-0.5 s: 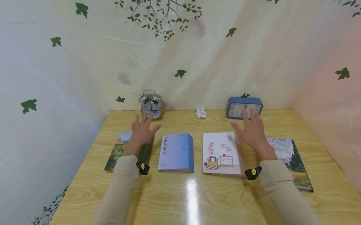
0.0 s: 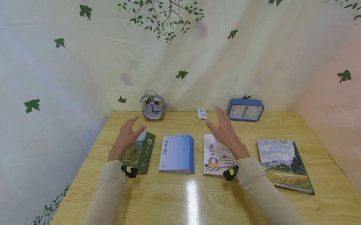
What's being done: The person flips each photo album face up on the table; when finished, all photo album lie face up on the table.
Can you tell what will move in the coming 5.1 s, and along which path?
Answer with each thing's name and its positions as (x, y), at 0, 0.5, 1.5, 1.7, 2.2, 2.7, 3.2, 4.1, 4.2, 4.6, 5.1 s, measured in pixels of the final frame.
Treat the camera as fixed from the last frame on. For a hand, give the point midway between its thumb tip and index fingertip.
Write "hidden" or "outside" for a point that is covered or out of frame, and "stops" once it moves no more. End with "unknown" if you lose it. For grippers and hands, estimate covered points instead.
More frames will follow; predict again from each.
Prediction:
green album with seaside painting cover: (135, 153) (135, 153) (135, 153) (130, 151) (132, 151) (134, 147) (137, 145) (131, 143) (129, 143) (124, 145) (125, 149)
left hand: (142, 121) (127, 131) (119, 147) (120, 148) (123, 148) (129, 146) (134, 141) (123, 135) (122, 135) (118, 136) (115, 144)
right hand: (211, 114) (174, 125) (138, 153) (139, 154) (139, 154) (136, 147) (147, 140) (134, 136) (133, 137) (131, 150) (134, 153)

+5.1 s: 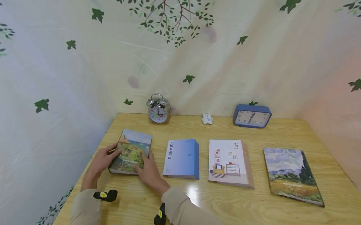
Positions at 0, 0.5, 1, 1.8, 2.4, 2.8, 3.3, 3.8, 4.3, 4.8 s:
blue Polaroid album: (182, 159) (182, 159) (182, 159) (182, 159) (182, 159) (182, 159) (181, 158) (183, 158) (186, 155) (190, 153)
left hand: (120, 145) (119, 147) (116, 146) (116, 136) (144, 137) (160, 145) (171, 155) (172, 154) (181, 153) (187, 147)
right hand: (139, 156) (137, 159) (138, 161) (143, 144) (176, 138) (188, 145) (191, 150) (193, 150) (194, 146) (199, 142)

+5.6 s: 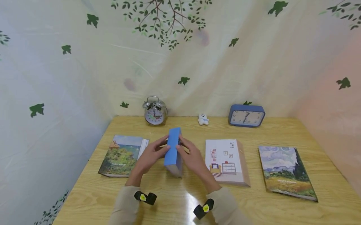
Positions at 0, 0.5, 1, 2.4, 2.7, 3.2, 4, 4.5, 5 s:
blue Polaroid album: (174, 152) (167, 154) (165, 156) stops
left hand: (170, 140) (163, 142) (156, 147) (153, 142) (162, 142) (182, 148) (204, 156) (211, 161) (213, 159)
right hand: (179, 140) (173, 149) (173, 152) (177, 148) (184, 143) (207, 142) (241, 152) (241, 158) (243, 157)

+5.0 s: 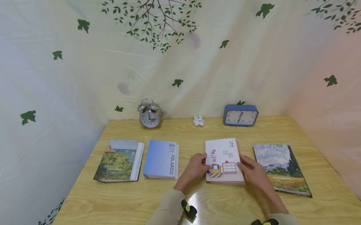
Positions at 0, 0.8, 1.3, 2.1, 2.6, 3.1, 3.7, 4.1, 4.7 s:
pink album with room illustration: (224, 161) (230, 155) (227, 153) (207, 153) (208, 158) stops
left hand: (209, 160) (227, 156) (222, 148) (206, 144) (198, 154) (195, 156) (196, 145) (217, 151) (250, 169)
right hand: (238, 157) (241, 148) (235, 145) (213, 152) (215, 156) (213, 159) (230, 156) (262, 152) (292, 159)

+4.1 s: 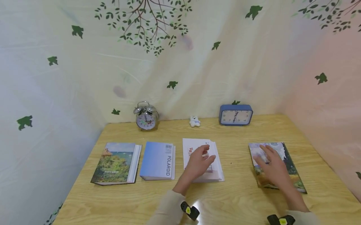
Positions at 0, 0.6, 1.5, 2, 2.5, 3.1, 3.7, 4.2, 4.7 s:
green album with wheat field painting cover: (276, 167) (276, 167) (276, 163) (274, 159) (271, 156) (260, 155) (247, 158) (254, 161) (256, 162)
left hand: (212, 150) (244, 167) (261, 175) (264, 168) (264, 161) (254, 148) (244, 151) (243, 156) (243, 160)
right hand: (256, 150) (286, 156) (293, 157) (291, 154) (283, 149) (267, 148) (257, 158) (259, 159) (259, 160)

